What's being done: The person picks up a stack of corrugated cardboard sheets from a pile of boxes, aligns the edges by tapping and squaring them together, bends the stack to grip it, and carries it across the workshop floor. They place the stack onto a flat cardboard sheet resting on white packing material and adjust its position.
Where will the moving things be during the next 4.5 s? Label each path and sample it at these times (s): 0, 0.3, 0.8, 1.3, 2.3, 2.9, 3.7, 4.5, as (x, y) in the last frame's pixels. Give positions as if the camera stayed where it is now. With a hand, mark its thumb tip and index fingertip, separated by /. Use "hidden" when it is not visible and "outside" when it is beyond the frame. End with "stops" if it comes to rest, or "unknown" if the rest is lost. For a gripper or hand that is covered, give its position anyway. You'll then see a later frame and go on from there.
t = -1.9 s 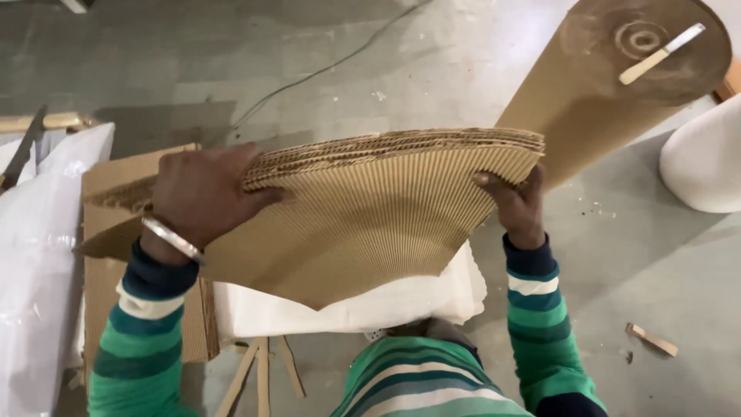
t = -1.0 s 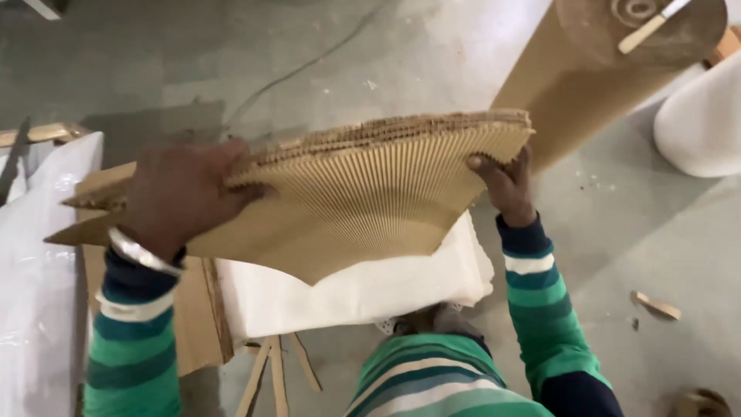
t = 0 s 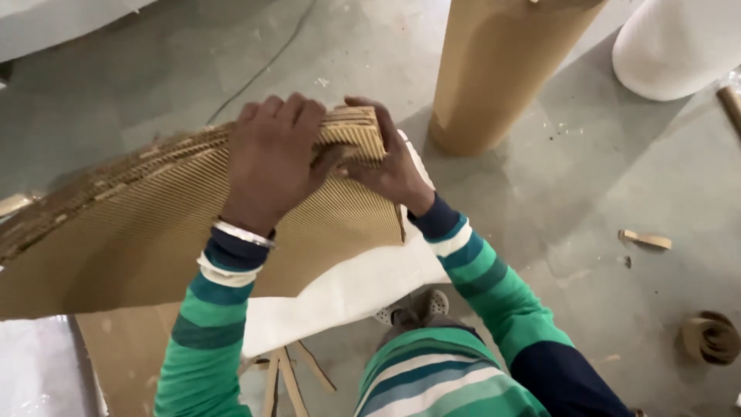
stack of corrugated cardboard sheets: (208, 220) (200, 226) (212, 219) (229, 207) (233, 200) (242, 204) (238, 208) (231, 214)
left hand: (348, 151)/(319, 122) (326, 142)/(290, 116) (314, 137)/(277, 115) (308, 129)/(270, 108) (310, 137)/(275, 105) (303, 149)/(260, 128) (308, 153)/(258, 137) (310, 158)/(269, 143)
right hand: (340, 171)/(353, 102) (351, 184)/(344, 122) (341, 190)/(345, 124) (374, 211)/(382, 199) (373, 215)/(374, 212) (381, 204)/(382, 199) (382, 204)/(380, 198) (355, 216)/(358, 165)

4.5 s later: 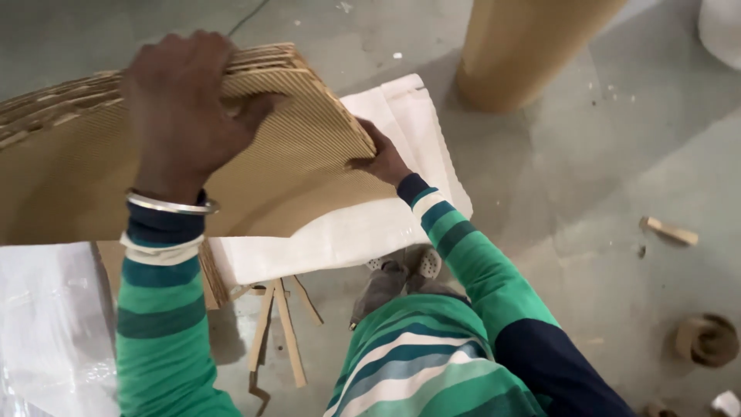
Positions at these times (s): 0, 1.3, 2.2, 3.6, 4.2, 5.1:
stack of corrugated cardboard sheets: (197, 156) (122, 186) (163, 178) (179, 191) (187, 194) (183, 205)
left hand: (276, 101)/(222, 77) (282, 119)/(243, 64) (266, 60)/(266, 63) (308, 40)/(290, 63) (317, 26)/(303, 39) (327, 20)/(309, 40)
right hand: (349, 173)/(357, 116) (315, 120)/(328, 90) (324, 124)/(323, 94) (337, 95)/(338, 80) (342, 80)/(344, 66) (346, 78)/(356, 72)

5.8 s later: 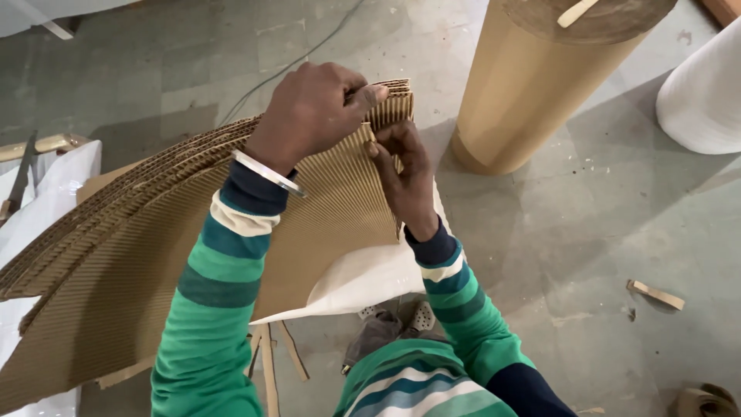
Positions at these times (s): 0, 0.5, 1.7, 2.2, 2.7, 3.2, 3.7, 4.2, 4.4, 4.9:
stack of corrugated cardboard sheets: (220, 226) (221, 231) (234, 233) (234, 229) (239, 229) (246, 227) (247, 227) (245, 228) (245, 222) (241, 214)
left hand: (381, 92)/(360, 105) (379, 92)/(359, 98) (383, 91)/(362, 107) (384, 89)/(362, 105) (390, 89)/(363, 105) (398, 91)/(371, 105) (403, 89)/(380, 97) (398, 90)/(367, 104) (387, 90)/(392, 66) (383, 100)/(385, 68)
right hand: (374, 142)/(377, 142) (369, 159)/(369, 150) (393, 136)/(415, 108) (393, 133)/(407, 112) (390, 131)/(404, 119) (399, 130)/(409, 115) (391, 134)/(401, 125) (397, 133)/(403, 124) (406, 131)/(410, 126) (411, 128)/(415, 121)

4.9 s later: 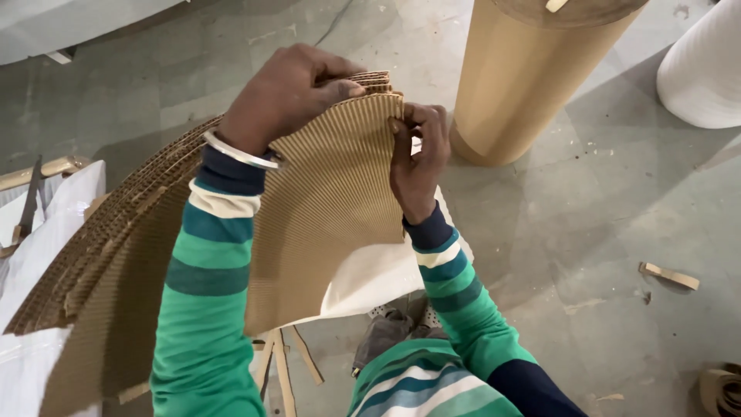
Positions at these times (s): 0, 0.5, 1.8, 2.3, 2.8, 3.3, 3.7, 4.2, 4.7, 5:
stack of corrugated cardboard sheets: (232, 220) (228, 220) (220, 219) (221, 208) (223, 211) (227, 214) (235, 220) (249, 221) (260, 223) (253, 223)
left hand: (364, 94)/(365, 61) (369, 81)/(362, 68) (353, 78)/(352, 66) (356, 77)/(353, 66) (360, 81)/(355, 73) (368, 76)/(359, 71) (375, 70)/(366, 67) (383, 65)/(373, 63) (370, 68)/(362, 65) (362, 72)/(353, 72)
right hand: (397, 120)/(400, 113) (391, 119)/(396, 113) (383, 112)/(392, 104) (381, 111)/(391, 104) (379, 117)/(393, 97) (389, 111)/(405, 84) (393, 107)/(400, 94) (397, 104)/(408, 88) (393, 104)/(403, 94) (391, 107)/(399, 97)

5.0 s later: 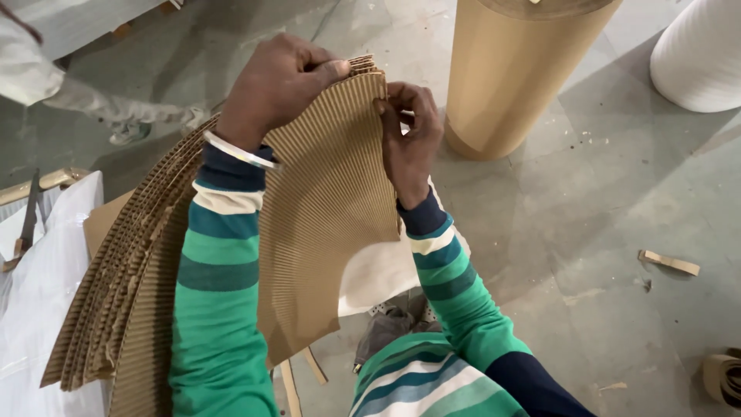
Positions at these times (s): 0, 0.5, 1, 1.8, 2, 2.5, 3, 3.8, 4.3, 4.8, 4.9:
stack of corrugated cardboard sheets: (243, 226) (236, 220) (223, 219) (223, 296) (241, 310) (263, 306) (263, 294) (205, 293) (249, 266) (297, 252) (311, 248)
left hand: (347, 68)/(339, 68) (354, 66)/(346, 64) (346, 105)/(342, 70) (289, 247)/(273, 218) (280, 285)/(279, 255) (275, 305)/(290, 249) (302, 250)/(294, 224) (322, 234)/(294, 203) (272, 232)/(241, 190) (115, 311)/(74, 296) (128, 323)/(81, 295)
right hand: (379, 102)/(386, 92) (382, 100)/(390, 90) (348, 137)/(364, 68) (331, 256)/(327, 222) (354, 278)/(350, 247) (365, 265)/(366, 240) (343, 261)/(358, 217) (355, 239)/(357, 217) (368, 225)/(368, 215) (425, 212)/(428, 195) (440, 210)/(442, 196)

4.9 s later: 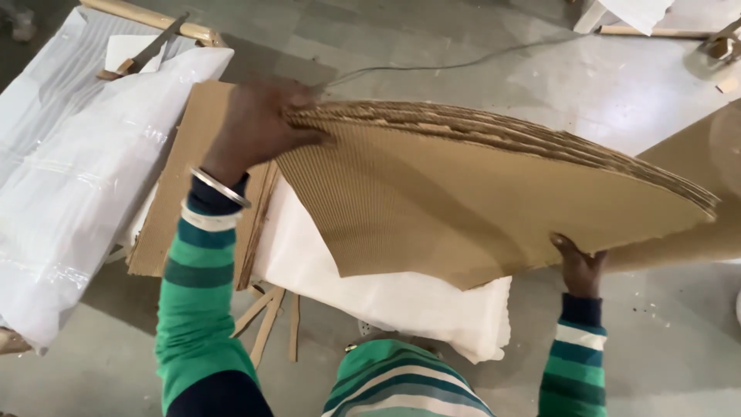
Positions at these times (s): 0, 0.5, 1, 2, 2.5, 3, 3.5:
stack of corrugated cardboard sheets: (457, 191) (485, 217) (494, 218) (495, 209) (496, 192) (512, 171) (500, 168)
single corrugated cardboard sheet: hidden hidden hidden hidden (534, 237) (547, 233) (466, 230)
left hand: (327, 141)/(310, 98) (360, 187)/(337, 143) (363, 207)/(354, 191) (367, 220)/(357, 206) (317, 267)/(355, 270) (444, 194)/(463, 137) (502, 158)/(503, 120)
right hand: (555, 240)/(565, 229) (593, 264)/(610, 255) (606, 268)/(619, 260) (608, 259)/(627, 245) (614, 250)/(629, 238) (604, 239)/(598, 231) (594, 234)/(611, 216)

